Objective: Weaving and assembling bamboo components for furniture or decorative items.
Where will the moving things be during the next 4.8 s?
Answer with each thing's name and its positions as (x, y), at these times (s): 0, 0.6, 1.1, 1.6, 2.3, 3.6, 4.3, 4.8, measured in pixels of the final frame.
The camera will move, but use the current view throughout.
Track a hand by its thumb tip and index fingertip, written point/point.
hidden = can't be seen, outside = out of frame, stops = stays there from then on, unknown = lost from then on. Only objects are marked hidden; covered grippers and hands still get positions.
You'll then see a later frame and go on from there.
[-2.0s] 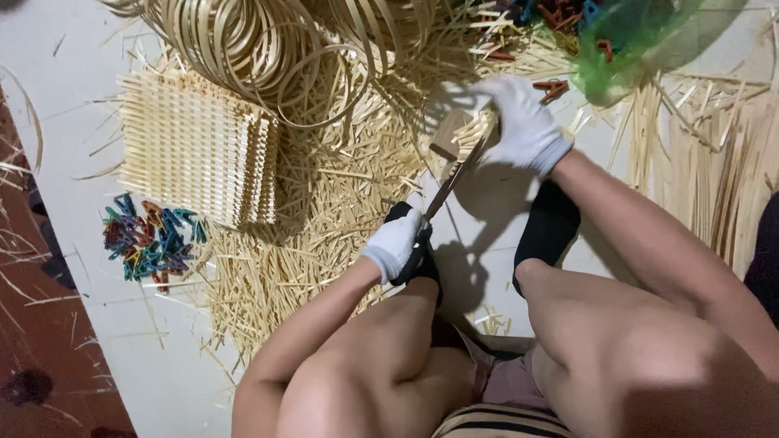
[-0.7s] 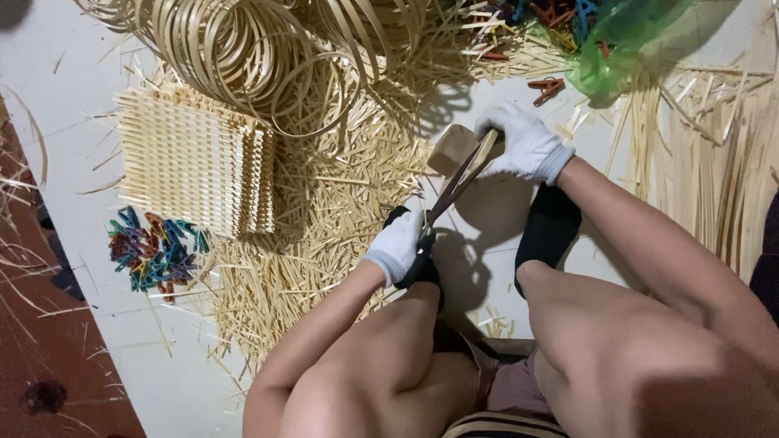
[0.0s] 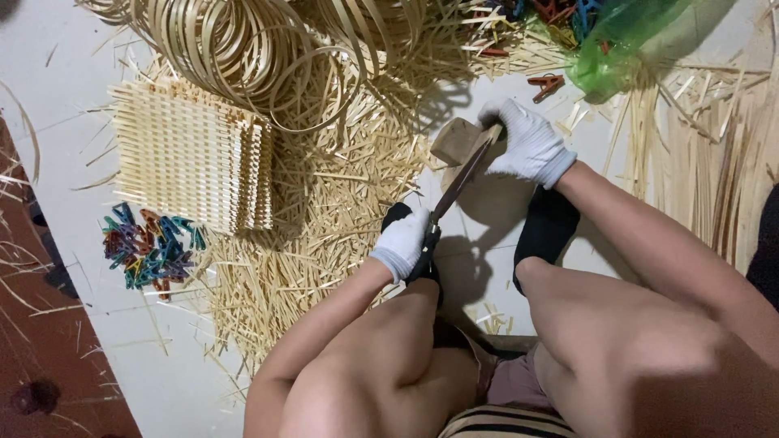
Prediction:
black scissors: (435, 219) (374, 193) stops
round wooden mold with block handle: (461, 144) (495, 166) (493, 163) (470, 185) (473, 185) (462, 161) (345, 187) (345, 187)
round woven bamboo tray: (487, 144) (538, 155) (496, 124) (469, 147) (473, 146) (501, 193) (476, 190) (472, 178)
left hand: (437, 229)/(427, 220) (415, 222)/(417, 216) (433, 125)/(434, 111) (444, 150)/(452, 163) (451, 150)/(452, 154) (464, 182)/(454, 147) (463, 147)/(459, 145) (458, 146)/(455, 146)
right hand: (478, 170)/(484, 119) (526, 150)/(525, 128) (532, 149)/(528, 124) (491, 148)/(489, 154) (494, 142)/(487, 142) (496, 145)/(495, 143) (486, 147)/(485, 147) (501, 149)/(502, 144)

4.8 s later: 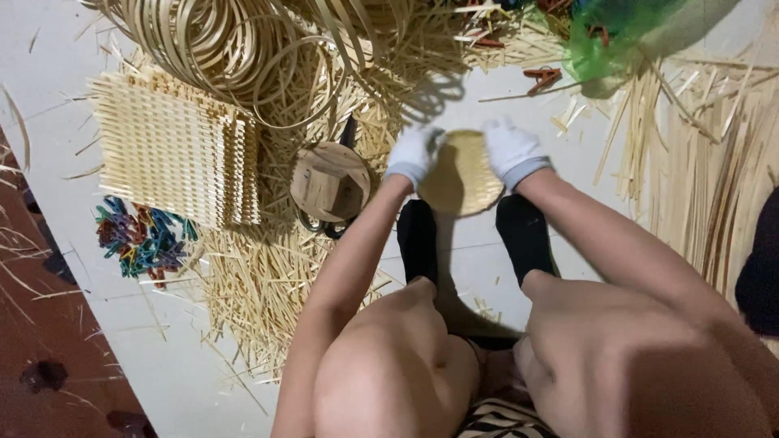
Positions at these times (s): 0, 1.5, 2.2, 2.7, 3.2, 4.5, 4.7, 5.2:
left hand: (446, 140)/(444, 140) (429, 140)/(430, 138) (436, 141)/(437, 138) (440, 148)/(435, 147) (435, 156)/(431, 155) (433, 161)/(428, 145) stops
right hand: (492, 143)/(493, 138) (494, 165)/(503, 158) (495, 169)/(502, 157) (468, 145)/(469, 138) (467, 140)/(475, 140) (666, 192)/(684, 188) (696, 204)/(712, 192) (750, 156)/(751, 144)

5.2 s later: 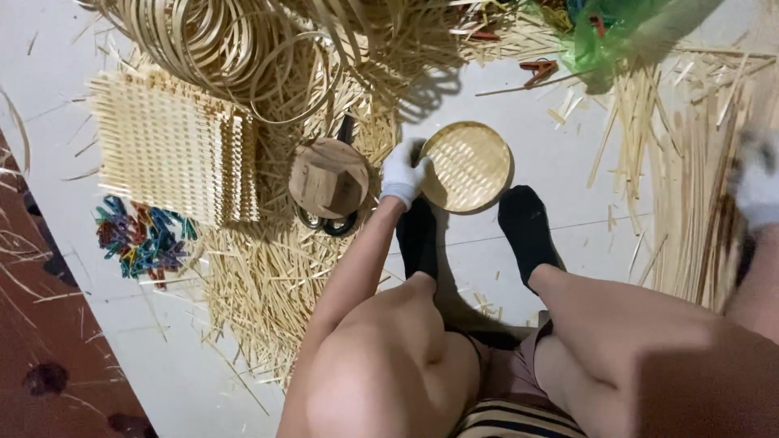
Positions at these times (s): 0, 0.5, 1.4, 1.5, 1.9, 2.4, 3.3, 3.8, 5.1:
round woven bamboo tray: (465, 167) (473, 183) (469, 185) (469, 185) (467, 185) (471, 185) (471, 173) (480, 173) (483, 177)
long thin bamboo strip: hidden (487, 141) (470, 145) (470, 146) (466, 144) (517, 163) (491, 129) (527, 80) (492, 135)
left hand: (429, 159)/(423, 143) (436, 167)/(434, 157) (451, 155)/(442, 150) (438, 158)/(444, 149) (438, 157)/(442, 146) (443, 152)/(443, 148) (443, 153)/(433, 156) (455, 157)/(441, 145) (450, 168)/(440, 161)
right hand: (745, 148)/(745, 136) (495, 143)/(490, 137) (480, 147)/(481, 142) (480, 151)/(485, 144) (482, 150)/(481, 143) (520, 89)/(523, 64) (502, 145)/(506, 134) (462, 129)/(457, 125) (498, 139)/(498, 132)

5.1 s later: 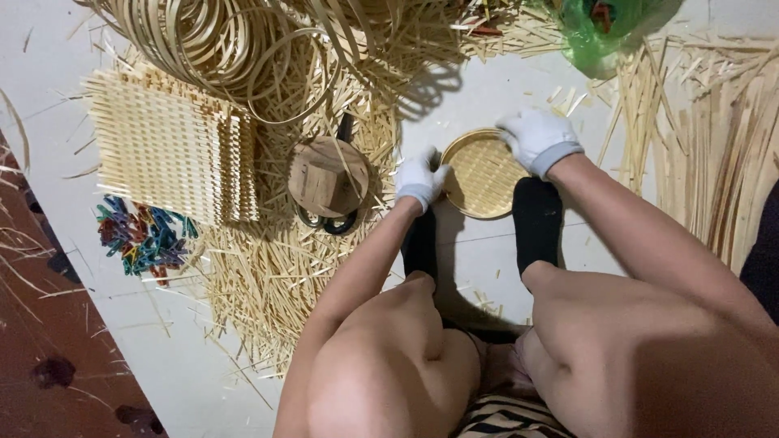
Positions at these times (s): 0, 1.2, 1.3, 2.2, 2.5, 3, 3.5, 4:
round woven bamboo tray: (483, 174) (482, 174) (477, 173) (473, 178) (472, 162) (471, 179) stops
long thin bamboo strip: (493, 130) (472, 134) (485, 125) hidden hidden hidden hidden hidden
left hand: (450, 164)/(440, 157) (443, 159)/(444, 151) (437, 172)/(430, 162) (462, 134)/(476, 124) (433, 154)/(426, 142) (428, 177)/(444, 134) (445, 145)/(460, 134) (430, 174)/(429, 158)
right hand: (499, 135)/(499, 127) (487, 148)/(483, 135) (489, 124)/(500, 112) (488, 140)/(490, 131) (488, 112)/(499, 98) (488, 144)/(484, 136) (479, 139)/(493, 123) (478, 148)/(480, 145)

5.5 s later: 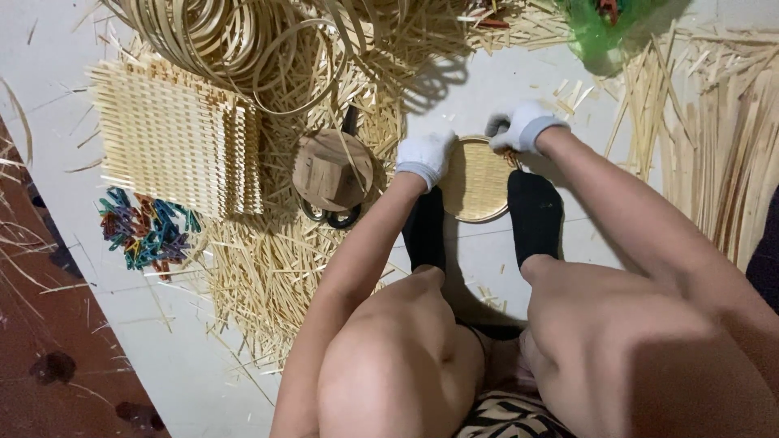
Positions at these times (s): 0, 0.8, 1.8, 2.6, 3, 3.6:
round woven bamboo tray: (475, 179) (471, 181) (473, 181) (472, 179) (462, 78) (455, 196)
red clothespin: (510, 156) hidden (509, 154) (474, 148) (531, 87) (470, 275)
left hand: (443, 150)/(451, 140) (463, 141)/(453, 141) (450, 144)/(446, 139) (462, 144)/(467, 143) (394, 114)/(389, 88) (398, 183)/(406, 165)
right hand: (494, 147)/(490, 135) (489, 146)/(493, 141) (502, 158)/(512, 145) (485, 143)/(482, 137) (522, 93)/(525, 70) (474, 147)/(464, 130)

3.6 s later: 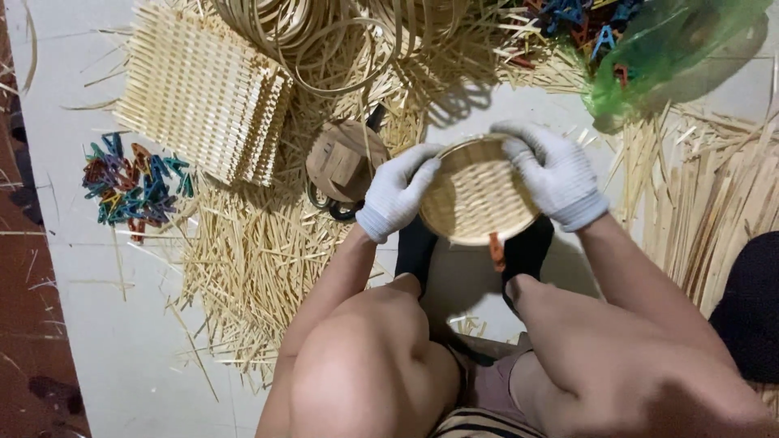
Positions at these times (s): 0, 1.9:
left hand: (435, 164)/(443, 152) (213, 137)/(182, 162)
right hand: (507, 148)/(498, 134) (656, 23)/outside

